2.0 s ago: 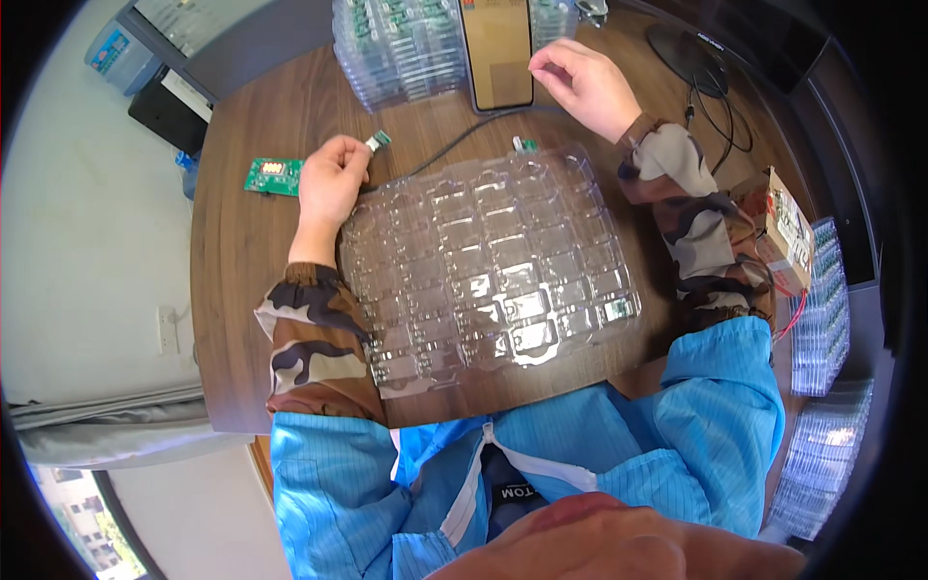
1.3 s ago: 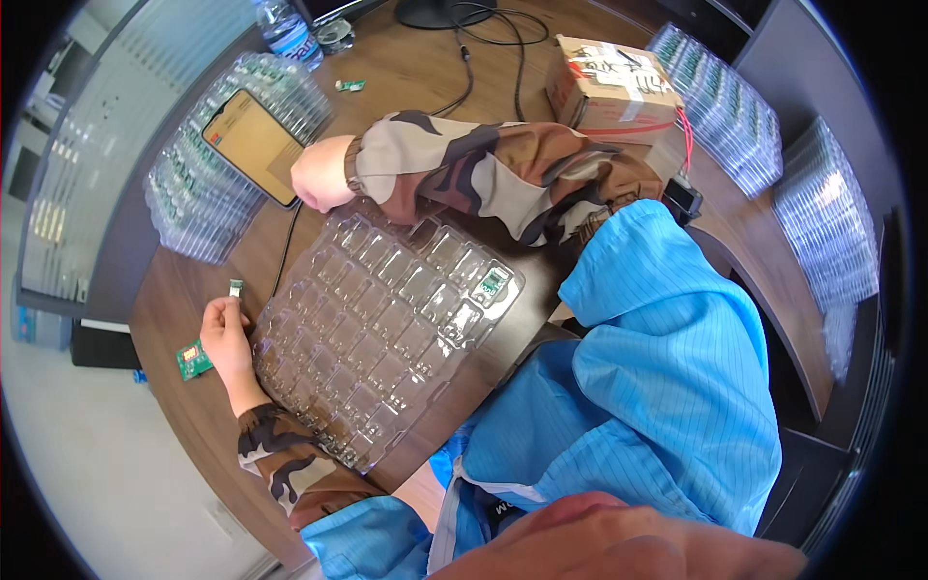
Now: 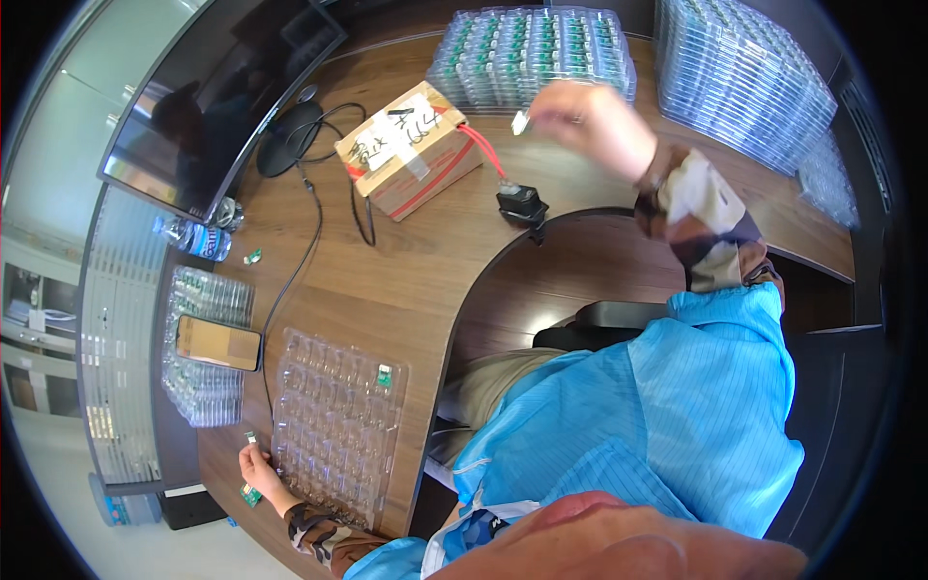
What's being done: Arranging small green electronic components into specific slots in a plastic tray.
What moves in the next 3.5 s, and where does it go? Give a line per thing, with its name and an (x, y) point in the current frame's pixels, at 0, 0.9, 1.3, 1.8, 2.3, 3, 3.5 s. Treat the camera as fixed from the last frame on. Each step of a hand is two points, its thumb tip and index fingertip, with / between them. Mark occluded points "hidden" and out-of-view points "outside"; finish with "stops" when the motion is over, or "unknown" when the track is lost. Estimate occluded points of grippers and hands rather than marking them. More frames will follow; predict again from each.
small green circuit board: (251, 436) (250, 437) (249, 433) (257, 425) (254, 419) (254, 417) hidden
right hand: (555, 123)/(547, 114) (620, 43)/(616, 41) (571, 48)/(564, 40) (319, 323)/(315, 320) (304, 318)/(300, 316) (323, 329)/(304, 327) (325, 329)/(307, 326)

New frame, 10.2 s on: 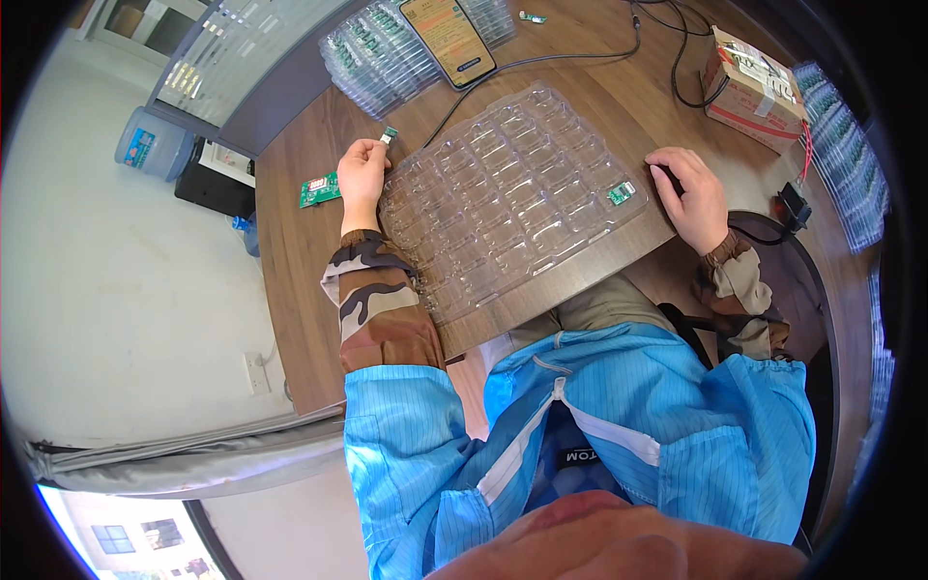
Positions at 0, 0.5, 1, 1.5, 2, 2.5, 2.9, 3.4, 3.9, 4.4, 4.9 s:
small green circuit board: (389, 135) (389, 131) (399, 127) (406, 120) (407, 122) (599, 62) (609, 75) (622, 93) stops
small green circuit board: (621, 193) (621, 193) (621, 193) (621, 193) (621, 193) (621, 193) (621, 193) (616, 194) (448, 108) (389, 124) (390, 124)
right hand: (660, 170)/(657, 163) (791, 199)/(785, 163) (796, 193)/(789, 177) (466, 108)/(467, 100) (405, 111)/(402, 108) (591, 62)/(593, 62) (618, 128)/(613, 122) (630, 195)/(624, 187) (453, 101)/(445, 101) (394, 116)/(393, 116) (394, 115)/(393, 114)

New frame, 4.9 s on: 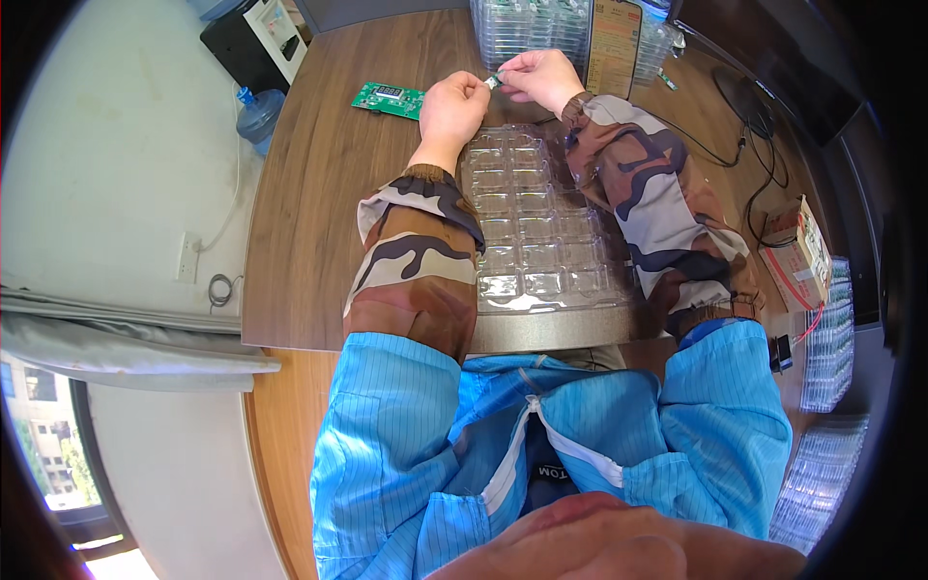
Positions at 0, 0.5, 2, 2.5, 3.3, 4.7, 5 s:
small green circuit board: (496, 80) (492, 79) (483, 81) (484, 83) stops
left hand: (485, 88)/(481, 92) (482, 87)/(478, 91) (475, 88)/(469, 93) (473, 88)/(470, 95) (473, 87)/(469, 94) (469, 97)/(466, 105) (474, 94)/(471, 103)
right hand: (502, 75)/(499, 72) (498, 77)/(493, 72) (771, 338)/(774, 337) (768, 343)/(775, 331) (773, 348)/(776, 331) (605, 79)/(618, 49) (593, 172)/(592, 144)

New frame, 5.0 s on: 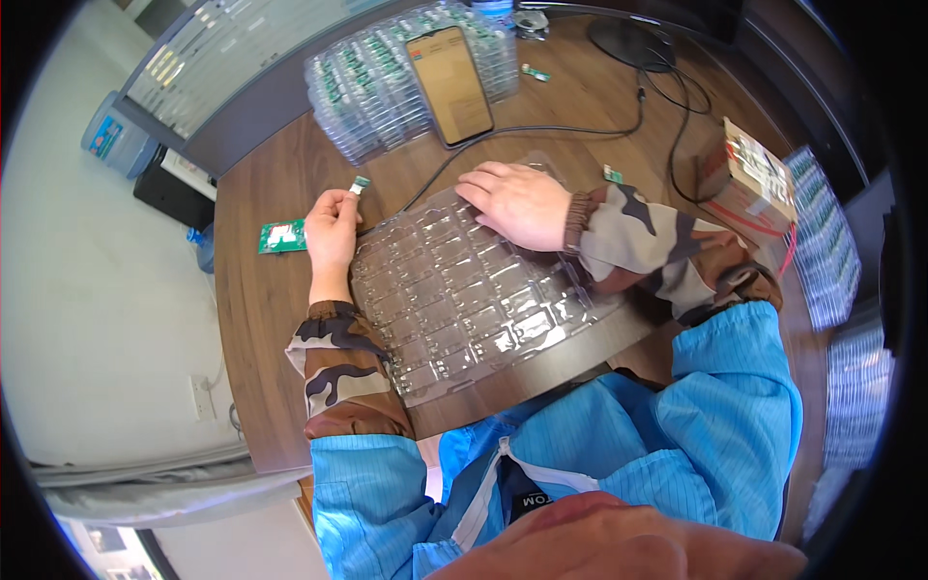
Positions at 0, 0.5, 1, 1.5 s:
small green circuit board: (360, 184) (339, 183) stops
left hand: (352, 194)/(355, 202) (333, 195)/(337, 198) stops
right hand: (482, 220)/(470, 193) (448, 207)/(449, 191) (596, 178)/(583, 169) (591, 179)/(594, 172)

